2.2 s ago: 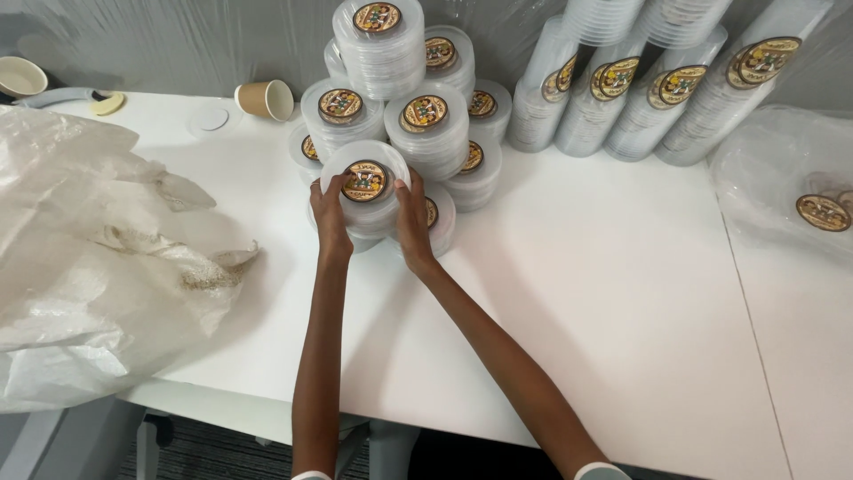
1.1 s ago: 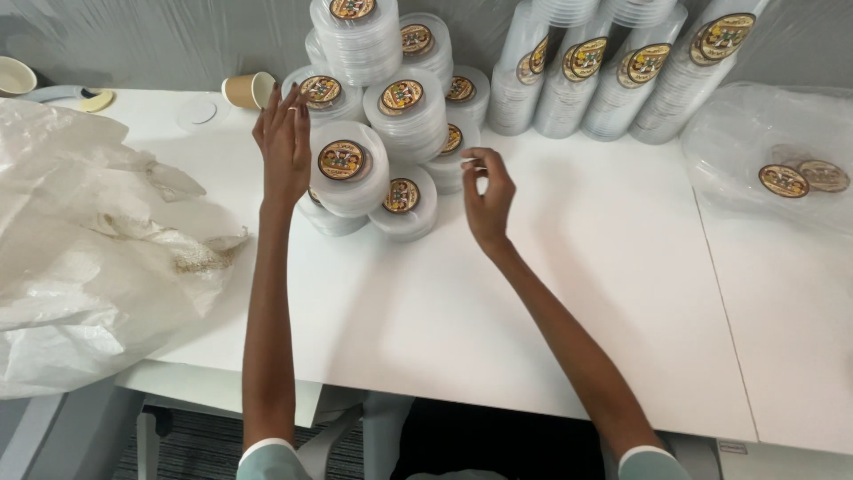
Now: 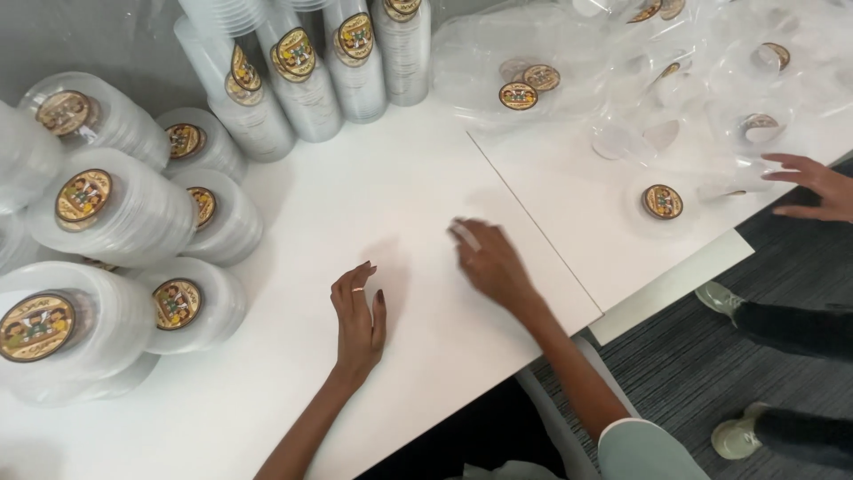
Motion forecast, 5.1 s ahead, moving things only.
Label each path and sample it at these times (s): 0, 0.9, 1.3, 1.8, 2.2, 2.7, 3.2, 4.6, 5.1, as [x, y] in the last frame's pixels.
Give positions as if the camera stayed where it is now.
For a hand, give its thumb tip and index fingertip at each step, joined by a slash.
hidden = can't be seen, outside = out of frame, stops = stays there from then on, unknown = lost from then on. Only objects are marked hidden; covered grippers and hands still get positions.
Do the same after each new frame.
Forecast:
clear plastic cup with sticker: [733, 181] [733, 181] [736, 171] [680, 181] [390, 290] [371, 297] [387, 302] [352, 305] [322, 299]
round clear lid with sticker: [661, 203] [661, 203] [661, 203] [661, 203] [661, 203] [572, 198] [511, 150] stops
clear plastic cup with sticker: [613, 139] [613, 139] [613, 139] [613, 139] [613, 139] [613, 139] [613, 139] [613, 158] [572, 198]
left hand: [378, 294]/[371, 266] [381, 294]/[379, 278] [386, 296]/[383, 281] [386, 295]/[382, 283] [410, 318]/[387, 275] [416, 318]/[377, 266] [423, 325]/[391, 269] [424, 314]/[379, 262] [400, 301]/[353, 258]
right hand: [459, 249]/[454, 232] [623, 200]/[683, 177] [720, 157]/[764, 160] [626, 186]/[698, 183] [400, 328]/[415, 253] [550, 220]/[626, 196] [502, 196]/[545, 155] [603, 157]/[647, 135] [577, 188]/[644, 168]

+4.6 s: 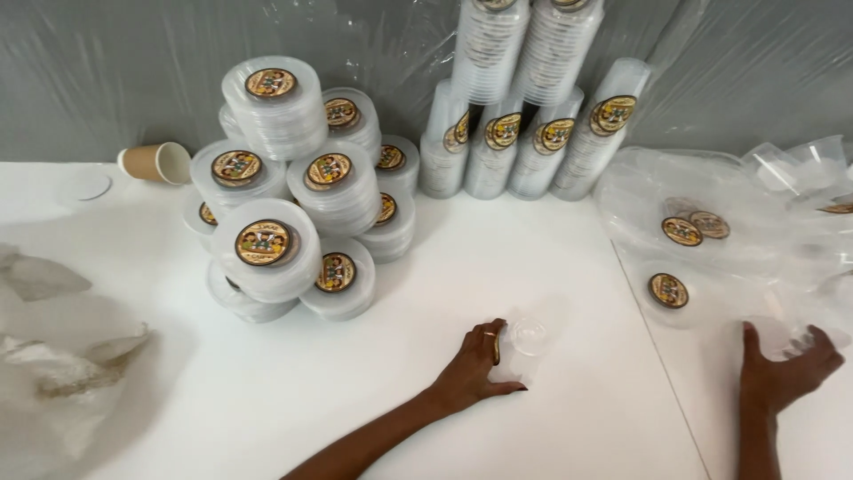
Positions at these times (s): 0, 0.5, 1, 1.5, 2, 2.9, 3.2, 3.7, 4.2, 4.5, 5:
clear plastic cup with sticker: [522, 347] [494, 331] [502, 335] [478, 335] hidden hidden hidden hidden hidden hidden hidden
clear plastic cup with sticker: [777, 341] [748, 358] [553, 281] [499, 303] [484, 314] [494, 300] [491, 311] [493, 323] [500, 324] stops
left hand: [521, 390]/[500, 323] [505, 367]/[480, 309] [512, 367]/[485, 309] [504, 355]/[484, 310] [493, 350]/[452, 293] [481, 338]/[453, 291] [488, 342]/[462, 293] [493, 359]/[476, 307] [502, 355]/[483, 303] [505, 358]/[487, 317] [507, 359]/[489, 310]
right hand: [747, 335]/[807, 336] [723, 351]/[806, 366] [572, 281]/[592, 241] [486, 320]/[520, 273] [490, 344]/[495, 280] [487, 334]/[494, 282] [487, 345]/[490, 287] [510, 364]/[496, 296] [850, 317]/outside [787, 329]/[823, 352] [809, 331]/outside

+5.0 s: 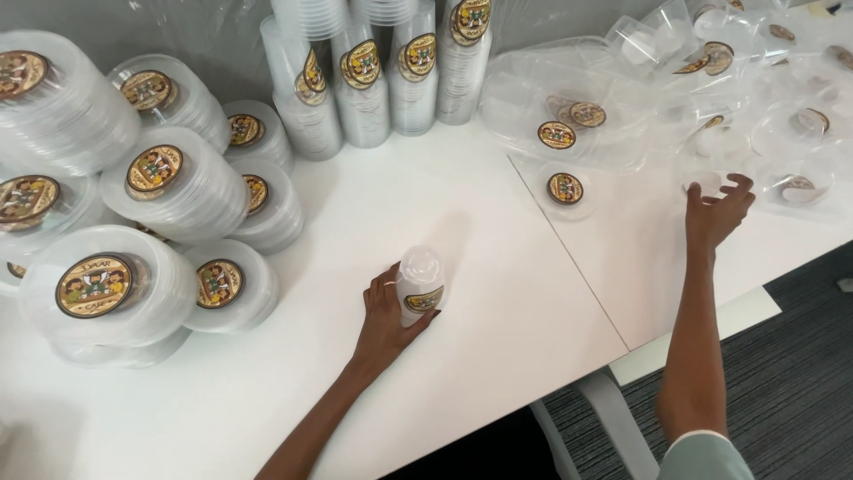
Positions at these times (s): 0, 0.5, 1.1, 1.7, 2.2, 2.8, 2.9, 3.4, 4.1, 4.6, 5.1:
clear plastic cup with sticker: [421, 283] [421, 284] [424, 285] [419, 302] hidden hidden hidden hidden hidden hidden hidden
clear plastic cup with sticker: [702, 179] [703, 184] [619, 222] [437, 262] [428, 279] [422, 293] [420, 292] [410, 293] [420, 294] [422, 297] hidden
clear plastic cup with sticker: hidden hidden hidden hidden hidden [708, 136] [708, 136] [708, 136] [696, 127] [462, 217] [404, 315]
left hand: [435, 313]/[404, 270] [435, 314]/[402, 269] [437, 316]/[399, 268] [435, 320]/[407, 271] [438, 323]/[403, 268] [433, 327]/[406, 271] [433, 327]/[407, 273] [430, 325]/[407, 277] [435, 336]/[398, 268] [429, 341]/[391, 297] [419, 343]/[386, 284]
right hand: [695, 188]/[728, 176] [706, 167]/[744, 178] [605, 257]/[637, 227] [426, 305]/[448, 238] [436, 305]/[451, 235] [419, 319]/[434, 259] [427, 321]/[438, 263] [663, 170]/[668, 155] [693, 135]/[742, 110] [483, 252]/[485, 258] [443, 325]/[450, 322]

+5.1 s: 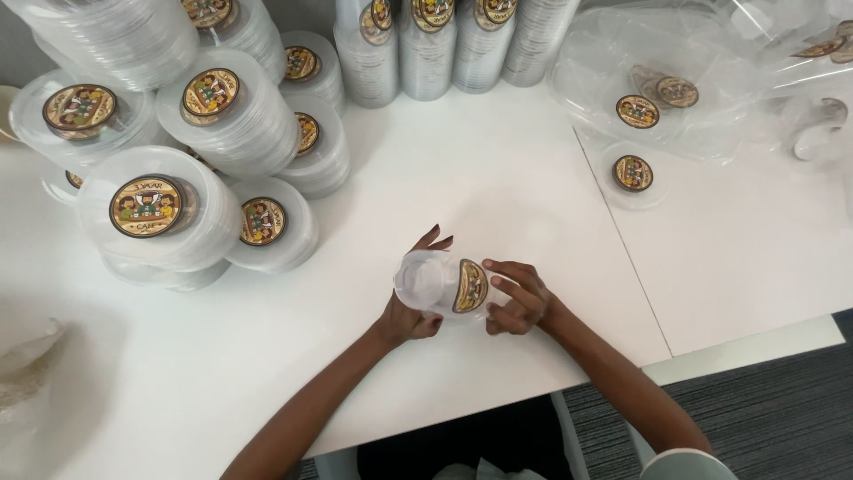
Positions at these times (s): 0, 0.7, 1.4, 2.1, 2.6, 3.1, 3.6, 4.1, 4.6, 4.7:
clear plastic cup with sticker: outside outside outside outside outside outside [660, 205] [488, 232] [440, 265] [442, 258]
left hand: [456, 315]/[433, 250] [447, 301]/[431, 248] [410, 245]/[431, 239] [412, 245]/[429, 243] [422, 251]/[428, 241] [420, 244]/[430, 242] [407, 237]/[423, 237] [417, 293]/[406, 240] [441, 298]/[437, 251] [424, 285]/[419, 238]
right hand: [484, 300]/[493, 299] [478, 284]/[487, 266] [459, 294]/[472, 242] [540, 229]/[544, 222] outside outside [649, 214]/[675, 203] [501, 261]/[526, 256] [479, 268]/[486, 265] [495, 266]/[504, 260]

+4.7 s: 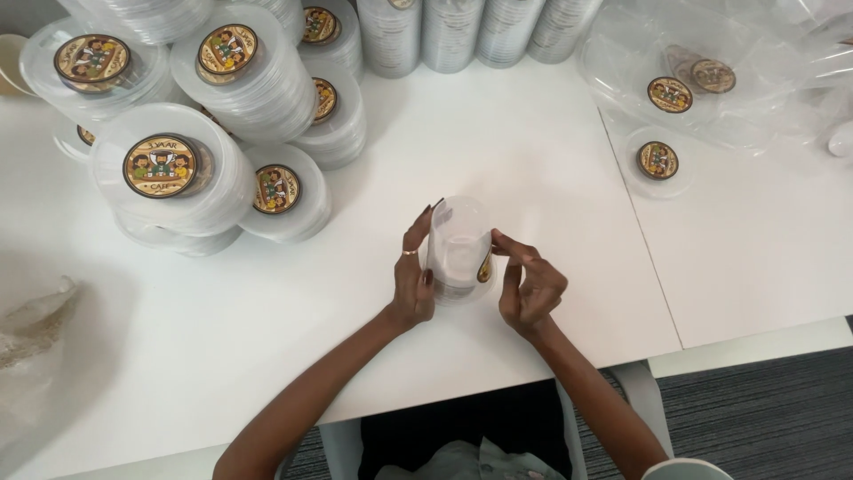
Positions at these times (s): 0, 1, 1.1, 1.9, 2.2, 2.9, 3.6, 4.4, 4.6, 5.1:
clear plastic cup with sticker: [460, 245] [474, 267] [476, 267] [478, 259] [473, 260] [471, 261] [464, 263] [465, 261] [456, 252] [443, 235]
clear plastic cup with sticker: outside outside outside outside outside outside outside [849, 191] [771, 227] [564, 283]
left hand: [436, 272]/[434, 222] [484, 299]/[458, 235] [492, 304]/[463, 234] [493, 291]/[467, 232] [485, 288]/[470, 240] [493, 291]/[466, 232] [487, 293]/[469, 235] [489, 293]/[469, 237] [483, 283]/[459, 235] [492, 308]/[484, 315]
right hand: [510, 257]/[523, 252] [475, 284]/[481, 241] [464, 285]/[473, 246] [449, 282]/[482, 228] [448, 286]/[482, 228] [680, 233]/[687, 227] [827, 181]/outside [840, 207]/outside [785, 240]/[802, 220] [577, 293]/[585, 275]

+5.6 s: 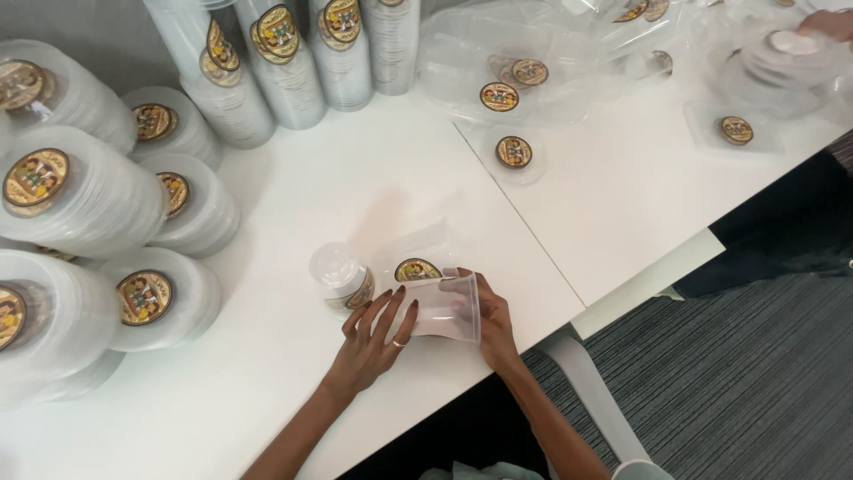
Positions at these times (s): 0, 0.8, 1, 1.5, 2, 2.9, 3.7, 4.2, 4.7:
clear plastic cup with sticker: [437, 309] [442, 326] [438, 332] [323, 370] [278, 289] [314, 266] [320, 281] hidden hidden
clear plastic cup with sticker: [418, 261] [418, 261] [418, 261] [418, 261] [405, 249] [413, 211] [343, 234] [336, 235] [325, 232]
left hand: [406, 326]/[413, 305] [415, 362]/[402, 352] [418, 358]/[402, 361] [366, 383]/[324, 394] [336, 302]/[242, 291] [342, 306]/[296, 246] [344, 315]/[316, 247] [334, 293]/[260, 225] [333, 288]/[278, 234]
right hand: [452, 304]/[445, 286] [471, 286]/[444, 287] [470, 288]/[446, 286] [408, 276]/[413, 240] [375, 280]/[375, 237] [393, 261]/[401, 191] [311, 281]/[326, 212] [316, 283]/[330, 215] [310, 284]/[320, 216]

